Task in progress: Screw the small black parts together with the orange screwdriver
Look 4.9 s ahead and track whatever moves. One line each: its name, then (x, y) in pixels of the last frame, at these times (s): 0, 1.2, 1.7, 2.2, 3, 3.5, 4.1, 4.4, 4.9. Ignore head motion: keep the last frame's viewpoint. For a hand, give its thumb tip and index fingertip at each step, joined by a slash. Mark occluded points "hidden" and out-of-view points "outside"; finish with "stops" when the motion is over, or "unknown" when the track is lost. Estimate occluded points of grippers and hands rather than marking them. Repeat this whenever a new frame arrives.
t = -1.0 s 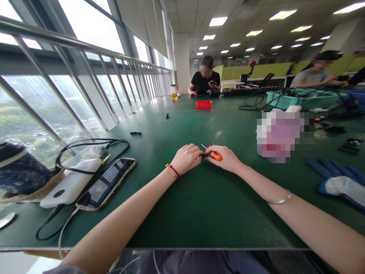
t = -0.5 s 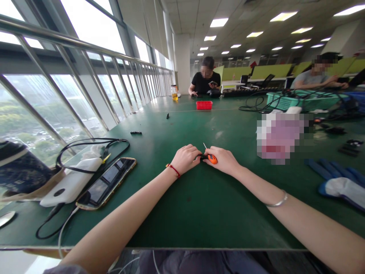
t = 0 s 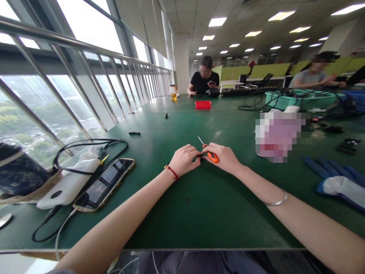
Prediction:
orange screwdriver: (209, 152) (216, 150) (216, 151) (215, 150) (215, 151) (214, 151) (213, 152) (213, 151) (210, 152)
small black plastic part: (201, 156) (147, 143) (143, 149) (143, 148) (143, 148) (144, 149) (144, 149) (149, 147) (198, 156)
left hand: (198, 158)/(200, 157) (149, 145)/(148, 145) (144, 145)/(141, 146) (145, 147)/(140, 147) (145, 148)/(140, 149) (145, 148)/(141, 150) (144, 148)/(142, 149) (149, 148)/(148, 148) (199, 159)/(201, 157)
right hand: (205, 157)/(203, 155) (212, 154)/(210, 153) (212, 154)/(210, 154) (211, 155)/(209, 154) (210, 156)/(209, 154) (209, 156)/(208, 155) (209, 157)/(208, 155) (209, 156)/(208, 154) (205, 158)/(204, 155)

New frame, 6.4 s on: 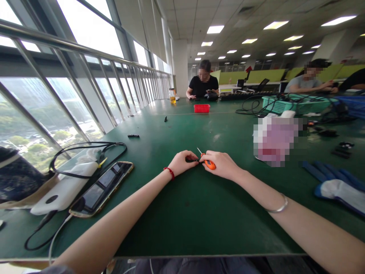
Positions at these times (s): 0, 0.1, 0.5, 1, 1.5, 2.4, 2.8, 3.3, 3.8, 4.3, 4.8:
orange screwdriver: (206, 161) (208, 158) (226, 149) (224, 151) (224, 151) (219, 154) (224, 151) (223, 150) stops
right hand: (205, 165)/(200, 163) (204, 160)/(201, 158) (222, 144)/(228, 150) (219, 146)/(224, 152) (219, 146)/(223, 152) (216, 148)/(220, 154) (220, 146)/(224, 152) (218, 143)/(223, 152) (218, 143)/(221, 143) (218, 142)/(219, 145) (216, 145)/(217, 146)

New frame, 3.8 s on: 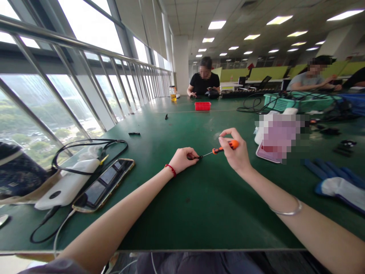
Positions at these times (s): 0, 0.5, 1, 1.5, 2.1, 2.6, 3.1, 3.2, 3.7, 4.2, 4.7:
right hand: (219, 140)/(222, 140) (219, 139)/(220, 142) (217, 142)/(218, 143) (218, 144)/(219, 139) (218, 141)/(220, 139) (218, 141)/(219, 141) (217, 144)/(218, 138) stops

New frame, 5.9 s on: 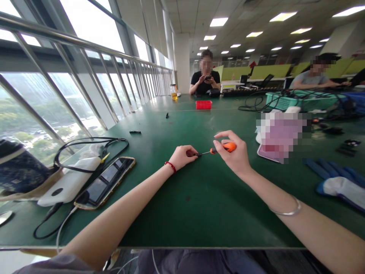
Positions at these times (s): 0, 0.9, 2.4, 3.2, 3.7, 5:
right hand: (215, 144)/(217, 140) (215, 143)/(218, 138) (213, 143)/(216, 139) (212, 144)/(219, 131) stops

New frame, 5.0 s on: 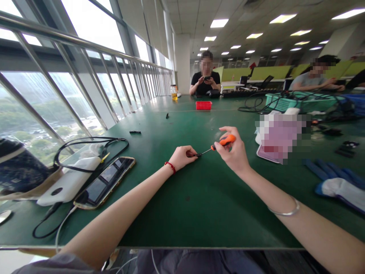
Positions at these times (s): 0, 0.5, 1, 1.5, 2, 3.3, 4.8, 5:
orange screwdriver: (220, 144) (220, 148) (220, 148) (219, 149) (219, 150) (216, 152) stops
right hand: (214, 144)/(219, 134) (214, 142)/(217, 139) (212, 142)/(216, 139) (214, 143)/(215, 142) (213, 145)/(214, 144) (212, 148)/(213, 150) (212, 149)/(215, 134) (212, 146)/(214, 139)

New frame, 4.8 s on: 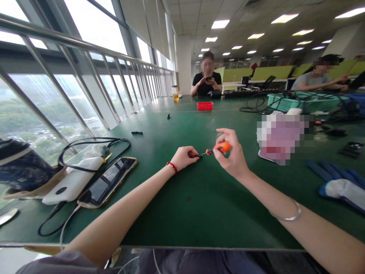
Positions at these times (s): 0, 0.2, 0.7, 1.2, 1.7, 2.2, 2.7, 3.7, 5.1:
right hand: (213, 150)/(216, 134) (214, 146)/(215, 140) (213, 149)/(215, 137) (211, 152)/(216, 134) (209, 155)/(207, 148) (207, 154)/(207, 150) (208, 157)/(205, 155) stops

